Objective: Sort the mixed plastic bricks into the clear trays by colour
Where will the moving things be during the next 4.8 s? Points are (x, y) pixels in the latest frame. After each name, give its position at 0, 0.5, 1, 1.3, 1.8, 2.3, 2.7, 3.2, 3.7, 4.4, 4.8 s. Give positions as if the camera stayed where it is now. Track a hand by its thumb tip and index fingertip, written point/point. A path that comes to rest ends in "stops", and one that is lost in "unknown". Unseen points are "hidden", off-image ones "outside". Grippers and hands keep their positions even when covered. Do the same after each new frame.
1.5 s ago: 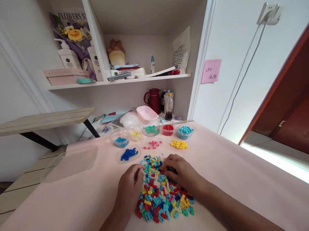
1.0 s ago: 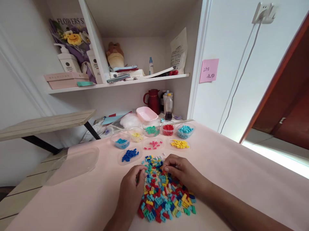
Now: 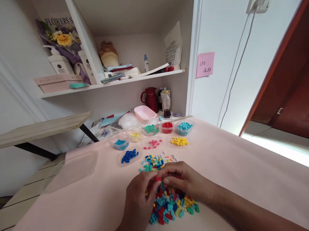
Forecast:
small red brick: (159, 179) (162, 179) (162, 180) (162, 178) (160, 179) (161, 180) (161, 180) (163, 167) hidden hidden hidden
left hand: (157, 182)/(159, 176) (157, 183)/(160, 179) (159, 183)/(161, 180) (157, 183)/(159, 179) (156, 183)/(159, 181) (159, 184)/(160, 183) (158, 184)/(160, 183) (141, 172)/(144, 175) (136, 169)/(141, 177) (146, 172)/(148, 171) (148, 177)/(153, 176)
right hand: (164, 181)/(160, 184) (162, 183)/(163, 182) (165, 182)/(165, 181) (165, 182)/(164, 180) (164, 180)/(162, 180) (164, 181)/(162, 180) (164, 182)/(162, 182) (165, 170)/(164, 170) (169, 117)/(166, 112) (168, 160)/(163, 160) (170, 173)/(164, 171)

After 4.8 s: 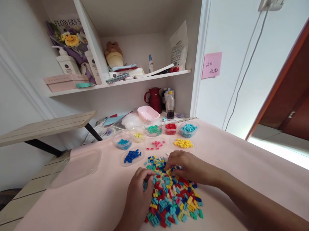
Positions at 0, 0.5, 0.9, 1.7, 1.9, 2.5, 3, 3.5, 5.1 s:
small dark blue brick: hidden hidden (161, 180) (158, 180) (151, 171) (123, 162) (122, 173) (121, 175) (122, 156)
left hand: (151, 178)/(156, 177) (151, 178)/(157, 179) (160, 185)/(163, 175) (158, 183)/(162, 179) (147, 175)/(150, 173) (122, 164)/(121, 163) (115, 166)/(115, 159) (124, 173)/(120, 175) (118, 155)/(122, 153)
right hand: (173, 175)/(167, 173) (175, 175)/(170, 176) (164, 181)/(162, 180) (160, 180)/(160, 182) (161, 171)/(158, 174) (164, 160)/(163, 166) (165, 159)/(163, 165) (168, 159)/(165, 164) (212, 130)/(208, 127)

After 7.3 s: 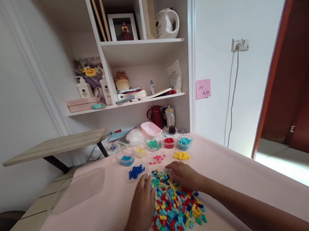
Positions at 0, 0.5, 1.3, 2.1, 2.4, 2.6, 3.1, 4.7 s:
left hand: (152, 190)/(152, 177) (149, 188)/(152, 178) (154, 192)/(159, 182) (162, 199)/(166, 199) (161, 197)/(166, 196) (160, 197)/(166, 196) (160, 197)/(166, 196) (128, 181)/(130, 178)
right hand: (171, 177)/(166, 169) (154, 177)/(152, 174) (171, 178)/(165, 179) (172, 184)/(166, 182) (176, 176)/(171, 174) (178, 185)/(172, 182) (173, 183)/(172, 185) (169, 179)/(166, 182)

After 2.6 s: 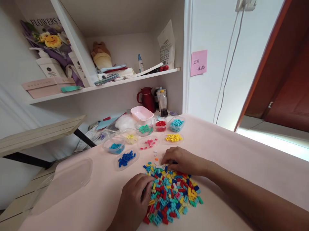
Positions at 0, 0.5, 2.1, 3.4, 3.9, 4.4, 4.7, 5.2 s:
small dark blue brick: hidden hidden hidden hidden (139, 175) (140, 175) (139, 175) (111, 165)
left hand: (150, 184)/(155, 182) (149, 184)/(155, 182) (115, 171)/(118, 167) (137, 180)/(150, 172) (134, 174)/(141, 169) (137, 175)/(142, 174) (137, 176)/(142, 177) (109, 168)/(110, 167)
right hand: (169, 169)/(162, 166) (164, 168)/(162, 170) (158, 165)/(156, 169) (159, 175)/(151, 169) (159, 175)/(152, 171) (159, 175)/(153, 172) (160, 176)/(153, 174) (160, 177)/(153, 175)

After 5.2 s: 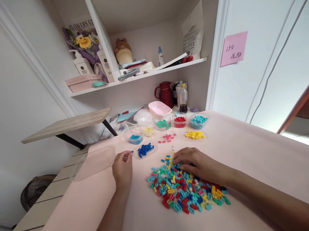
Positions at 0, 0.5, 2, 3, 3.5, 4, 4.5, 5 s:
left hand: (131, 154)/(132, 153) (132, 156)/(134, 153) (174, 184)/(183, 181) (169, 172)/(170, 157) (168, 171)/(169, 158) (170, 171)/(172, 162) (172, 174)/(177, 166) (172, 174)/(174, 166)
right hand: (181, 168)/(173, 165) (181, 167)/(173, 165) (201, 161)/(195, 170) (188, 156)/(184, 157) (235, 225)/(226, 229) (191, 159)/(185, 162) (194, 160)/(190, 159) (193, 160)/(185, 158)

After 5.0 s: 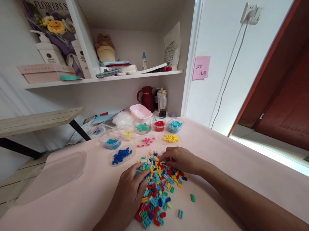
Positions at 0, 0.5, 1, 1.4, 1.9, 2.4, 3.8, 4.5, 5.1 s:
small dark blue brick: hidden hidden hidden (151, 169) (144, 170) (111, 158) hidden hidden hidden
left hand: (147, 180)/(150, 171) (147, 179)/(150, 171) (144, 178)/(149, 172) (147, 181)/(149, 170) (139, 175)/(142, 171) (109, 160)/(109, 157) (127, 173)/(137, 174) (129, 175)/(139, 177) (131, 176)/(141, 180)
right hand: (168, 164)/(161, 162) (167, 162)/(163, 164) (162, 164)/(160, 165) (156, 171)/(154, 173) (154, 172)/(151, 174) (155, 167)/(152, 172) (163, 157)/(154, 151) (166, 156)/(161, 157) (168, 167)/(164, 165)

